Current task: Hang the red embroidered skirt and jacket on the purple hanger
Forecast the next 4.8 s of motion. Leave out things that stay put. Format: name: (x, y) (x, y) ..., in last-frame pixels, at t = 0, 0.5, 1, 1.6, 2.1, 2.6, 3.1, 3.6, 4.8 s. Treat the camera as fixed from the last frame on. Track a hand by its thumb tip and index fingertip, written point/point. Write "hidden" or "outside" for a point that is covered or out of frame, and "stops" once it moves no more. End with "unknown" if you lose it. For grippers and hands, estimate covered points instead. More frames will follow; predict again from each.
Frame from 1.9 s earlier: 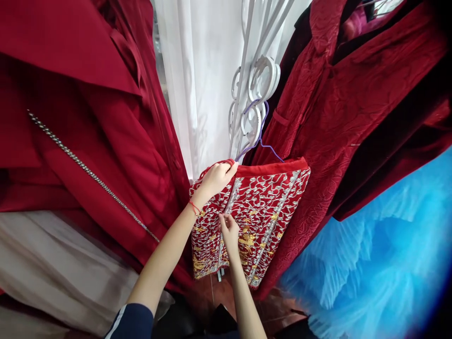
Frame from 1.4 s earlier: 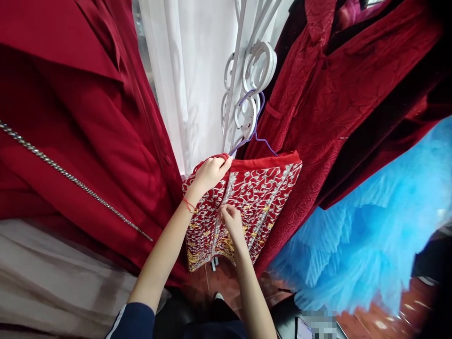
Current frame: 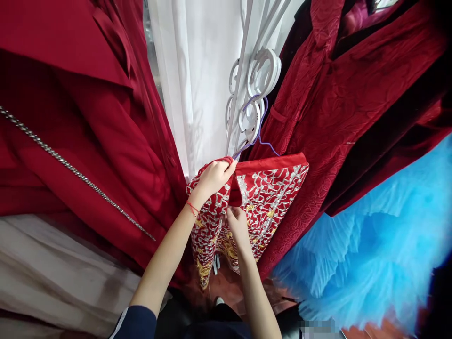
red embroidered skirt: (249, 210) (247, 212) (245, 212) (244, 213) (245, 208) (249, 209) (248, 214) (244, 217) (264, 219)
right hand: (224, 206)/(224, 212) (224, 211)/(225, 217) (221, 220)/(222, 224) (223, 221)/(221, 224) (224, 214)/(222, 219) (224, 201)/(221, 204) (224, 187)/(222, 192) (231, 175)/(228, 182) (230, 178)/(227, 171)

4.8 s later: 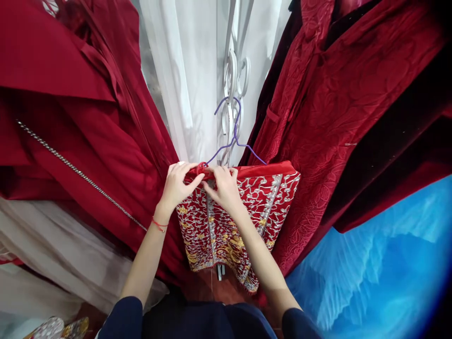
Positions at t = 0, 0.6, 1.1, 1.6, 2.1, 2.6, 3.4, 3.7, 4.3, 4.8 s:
red embroidered skirt: (235, 224) (227, 218) (232, 218) (225, 217) (228, 221) stops
left hand: (202, 175)/(200, 168) (207, 209)/(209, 201) (199, 229)/(204, 235) (174, 189)/(177, 189) (189, 166)/(186, 172) (180, 160)/(182, 162) (183, 169)/(186, 168) (182, 167)/(183, 165) (178, 169)/(178, 161) (175, 176)/(169, 173)
right hand: (206, 180)/(205, 173) (215, 209)/(213, 208) (217, 238)/(214, 236) (261, 195)/(259, 197) (287, 167)/(292, 172) (283, 158)/(281, 159) (281, 181)/(279, 168) (281, 181)/(282, 181) (284, 178)/(283, 171) (290, 173)/(282, 176)

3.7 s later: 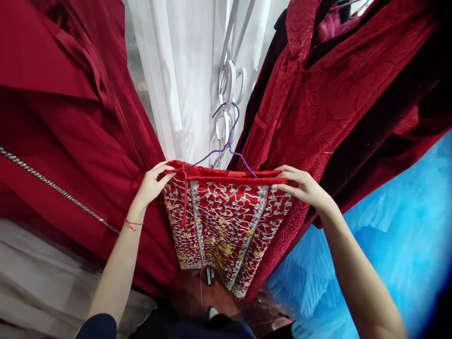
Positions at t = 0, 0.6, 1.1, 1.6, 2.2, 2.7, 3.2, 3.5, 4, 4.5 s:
red embroidered skirt: (224, 227) (222, 231) (220, 227) (217, 223) (218, 224) (217, 222) (218, 225) (218, 226) (217, 223) (208, 225)
left hand: (175, 173)/(176, 170) (171, 175)/(170, 166) (166, 182)/(159, 178) (153, 172)/(159, 182) (162, 171)/(159, 186) (172, 167)/(172, 169) (176, 171)/(173, 174) (177, 185)/(173, 182) (184, 181)/(188, 182) (185, 168)/(186, 179)
right hand: (274, 186)/(274, 186) (276, 183)/(273, 176) (280, 178)/(272, 180) (283, 181)/(282, 183) (275, 183)/(277, 187) (276, 171)/(279, 180) (279, 168)/(283, 171) (224, 190)/(221, 193) (189, 178)/(187, 184) (188, 168)/(189, 178)

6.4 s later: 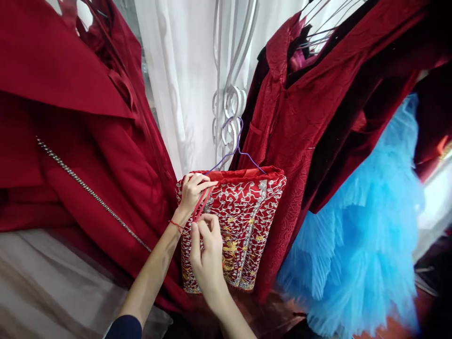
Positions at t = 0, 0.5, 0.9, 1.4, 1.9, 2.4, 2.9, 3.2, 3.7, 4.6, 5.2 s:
red embroidered skirt: (230, 228) (225, 224) (227, 215) (233, 209) (239, 207) (240, 206) (234, 210) (231, 214) (227, 225) (231, 221) (242, 216)
left hand: (212, 184)/(218, 183) (208, 194)/(211, 187) (202, 201)/(205, 191) (209, 194)/(206, 190) (212, 194)/(211, 195) (209, 185)/(208, 188) (210, 186)/(208, 189) (211, 187)/(208, 195) (213, 198)/(207, 211) (212, 201)/(211, 204) (209, 196)/(208, 203)
right hand: (200, 223)/(193, 233) (215, 221)/(209, 225) (211, 224)/(201, 215) (220, 193)/(215, 193) (212, 197)/(210, 198) (221, 203)/(222, 209) (208, 172)/(210, 177) (204, 165)/(208, 159) (222, 204)/(221, 210) (210, 197)/(215, 209) (215, 197)/(217, 208)

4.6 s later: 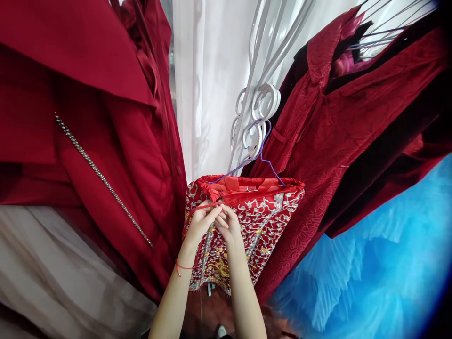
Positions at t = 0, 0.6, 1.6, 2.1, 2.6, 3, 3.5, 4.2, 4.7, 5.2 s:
red embroidered skirt: (240, 233) (253, 229) (250, 236) (243, 235) (241, 237) (245, 236) (243, 235) (247, 232) stops
left hand: (223, 207)/(220, 210) (219, 200)/(217, 207) (217, 202)/(216, 203) (214, 198)/(216, 204) (204, 195)/(207, 196) (205, 187)/(204, 189) (230, 202)/(228, 201) (220, 188)/(218, 190) (205, 182)/(203, 182) (205, 184)/(204, 185)
right hand: (221, 202)/(224, 215) (226, 202)/(226, 214) (288, 220)/(285, 218) (229, 202)/(224, 205) (247, 194)/(242, 200) (238, 196)/(229, 195) (233, 192)/(225, 189) (232, 189)/(228, 189) (240, 183)/(239, 184) (242, 183)/(242, 184)

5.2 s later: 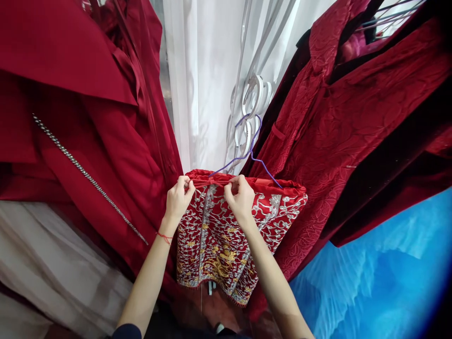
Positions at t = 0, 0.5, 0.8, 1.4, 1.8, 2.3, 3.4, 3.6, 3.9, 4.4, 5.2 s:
left hand: (192, 183)/(191, 184) (192, 179)/(192, 179) (186, 183)/(187, 180) (183, 183)/(185, 180) (208, 190)/(210, 194) (189, 177)/(198, 177) (198, 171)/(197, 169) (191, 167)/(196, 164) (207, 184)/(207, 181) (206, 183)/(207, 184) (184, 278)/(185, 283)
right hand: (231, 184)/(230, 184) (234, 181)/(236, 184) (237, 184)/(238, 185) (239, 185)/(240, 188) (215, 194)/(217, 196) (267, 189)/(268, 185) (291, 182)/(292, 181) (292, 174)/(293, 173) (249, 191)/(248, 192) (218, 186)/(218, 187) (224, 247)/(224, 239)

